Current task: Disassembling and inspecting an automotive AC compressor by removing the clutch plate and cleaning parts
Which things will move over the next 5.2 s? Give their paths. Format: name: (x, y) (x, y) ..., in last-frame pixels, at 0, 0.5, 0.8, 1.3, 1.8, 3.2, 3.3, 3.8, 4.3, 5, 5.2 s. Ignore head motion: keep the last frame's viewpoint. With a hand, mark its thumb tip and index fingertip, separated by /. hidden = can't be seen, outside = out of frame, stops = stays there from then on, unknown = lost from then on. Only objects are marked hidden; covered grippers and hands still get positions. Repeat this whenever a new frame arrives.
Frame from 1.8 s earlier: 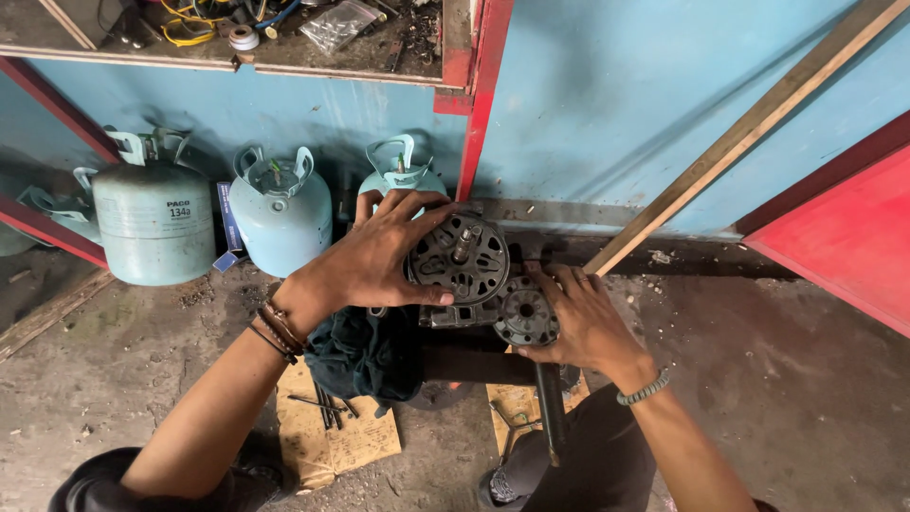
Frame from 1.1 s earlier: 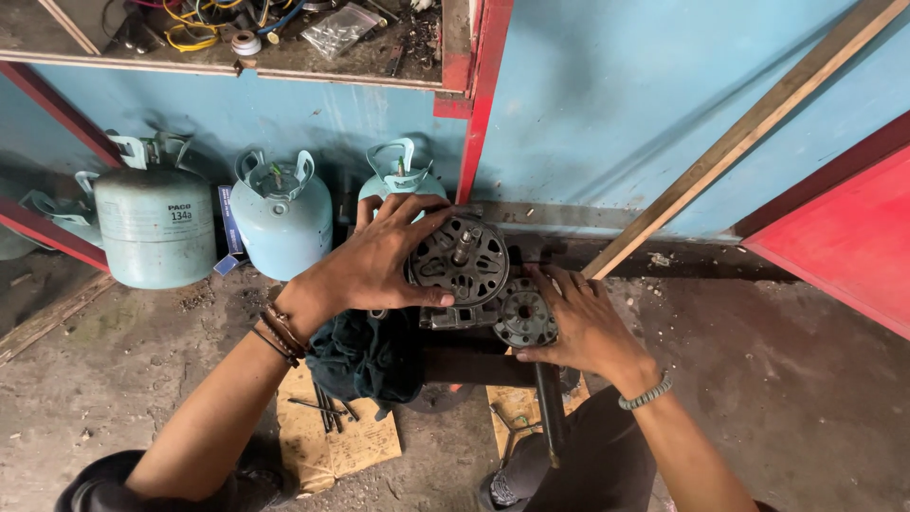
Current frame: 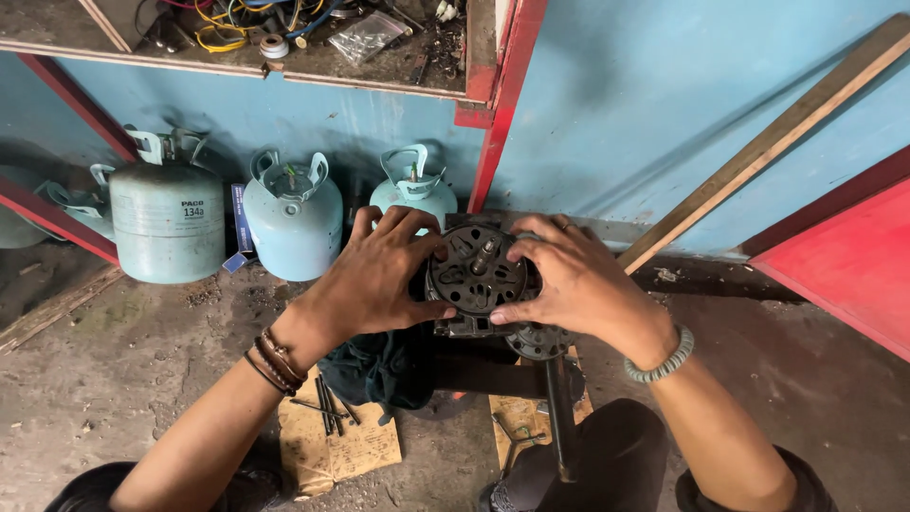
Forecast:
thin dark reed valve disc: (478, 269) (480, 269) (480, 270) (491, 245) (503, 215) (541, 314) (540, 315) (532, 319) (525, 320) (543, 319) (543, 319)
left hand: (452, 311)/(440, 261) (455, 318)/(444, 267) (456, 320)/(442, 267) (457, 292)/(449, 239) (454, 267)/(457, 198) (424, 287)/(411, 256) (423, 289)/(411, 259) (424, 291)/(414, 267) (423, 291)/(412, 266) (443, 308)/(414, 239) (497, 287)/(473, 215)
right hand: (486, 325)/(511, 258) (487, 318)/(513, 258) (486, 318)/(509, 256) (506, 293)/(523, 228) (530, 282)/(548, 203) (548, 334)/(563, 302) (551, 336)/(564, 304) (545, 335)/(558, 307) (538, 332)/(554, 306) (505, 349)/(529, 297) (492, 357)/(519, 301)

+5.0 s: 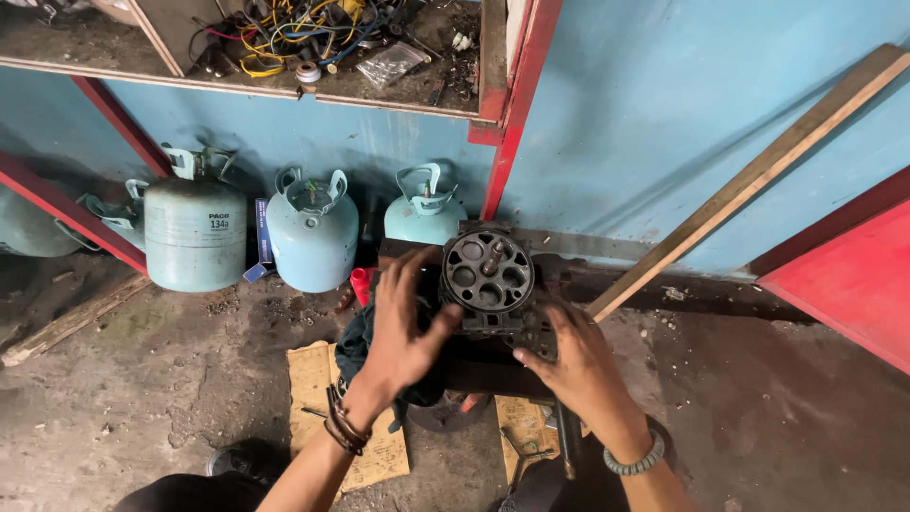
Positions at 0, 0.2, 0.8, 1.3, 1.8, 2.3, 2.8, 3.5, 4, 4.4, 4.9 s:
grey metal AC compressor body: (488, 282) (488, 282) (501, 281) (477, 283) (440, 290) (430, 289) (428, 288) (430, 286) (429, 293) (423, 297) (405, 296)
left hand: (459, 313)/(432, 249) (509, 292)/(488, 226) (501, 231)/(506, 259) (440, 239)/(458, 269) (368, 246)/(384, 282) (332, 247)/(348, 276) (420, 281)/(363, 230) (462, 305)/(379, 244) (452, 314)/(392, 244) (415, 312)/(382, 267) (384, 305)/(373, 279)
right hand: (517, 356)/(540, 307) (504, 363)/(530, 309) (505, 374)/(529, 324) (499, 366)/(527, 316) (477, 354)/(502, 279) (458, 352)/(487, 272) (462, 361)/(483, 266) (459, 364)/(481, 265) (468, 365)/(484, 269) (456, 365)/(472, 263) (445, 357)/(459, 259)

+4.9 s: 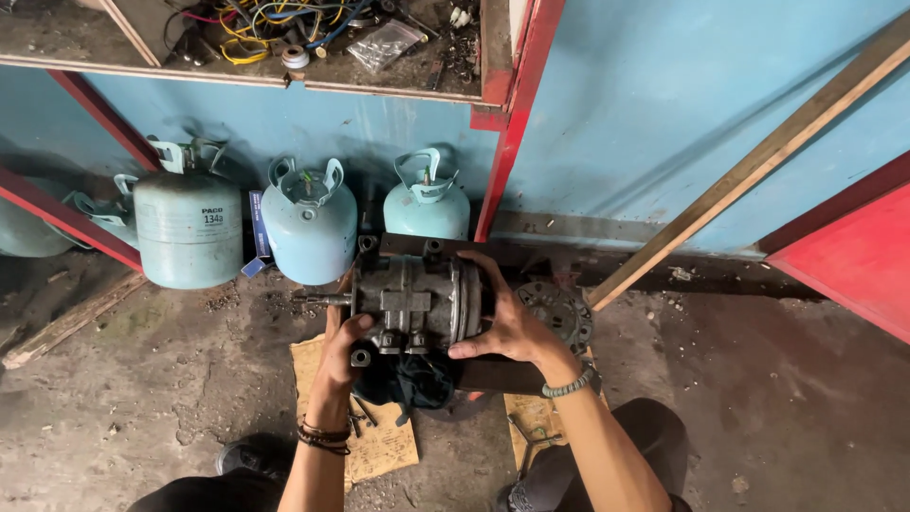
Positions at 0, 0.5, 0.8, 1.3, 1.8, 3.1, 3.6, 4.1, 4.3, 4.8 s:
round metal compressor end cover: (468, 302) (474, 299) (477, 301) (480, 301) (480, 297) (478, 301) (479, 296) (480, 295) (483, 291) (496, 286)
right hand: (448, 357)/(459, 253) (455, 355)/(463, 253) (457, 360)/(460, 255) (456, 358)/(459, 255) (455, 356)/(459, 251) (453, 320)/(470, 260) (457, 313)/(470, 250) (458, 311)/(471, 247) (468, 304)/(474, 253) (504, 292)/(492, 266)

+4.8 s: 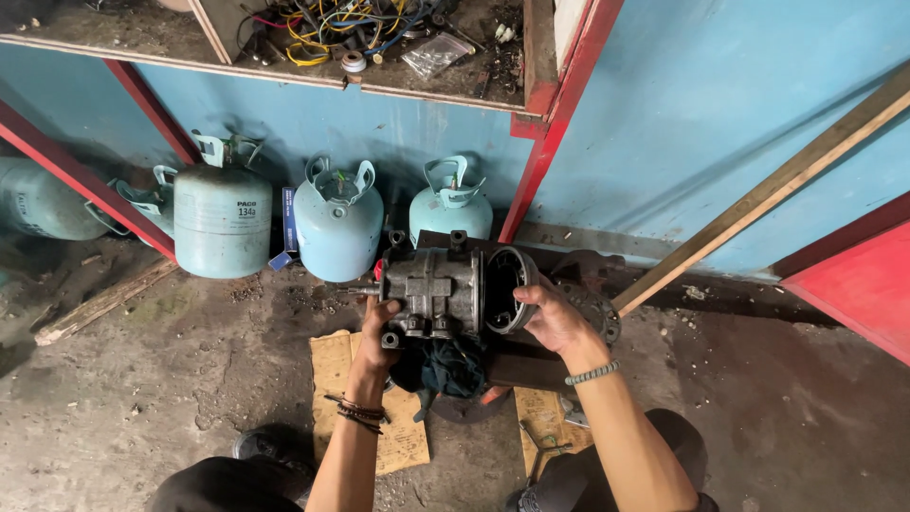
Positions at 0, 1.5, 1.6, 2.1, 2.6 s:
grey metal AC compressor body: (431, 292) (405, 292) (402, 290) (413, 288) (402, 280)
left hand: (391, 314)/(392, 292) (362, 287)/(376, 287) (358, 294)/(372, 295) (368, 276)/(373, 292) (345, 290)/(376, 256)
right hand: (519, 296)/(507, 271) (517, 287)/(496, 280) (516, 291)/(497, 285) (541, 281)/(508, 270) (569, 288)/(523, 257)

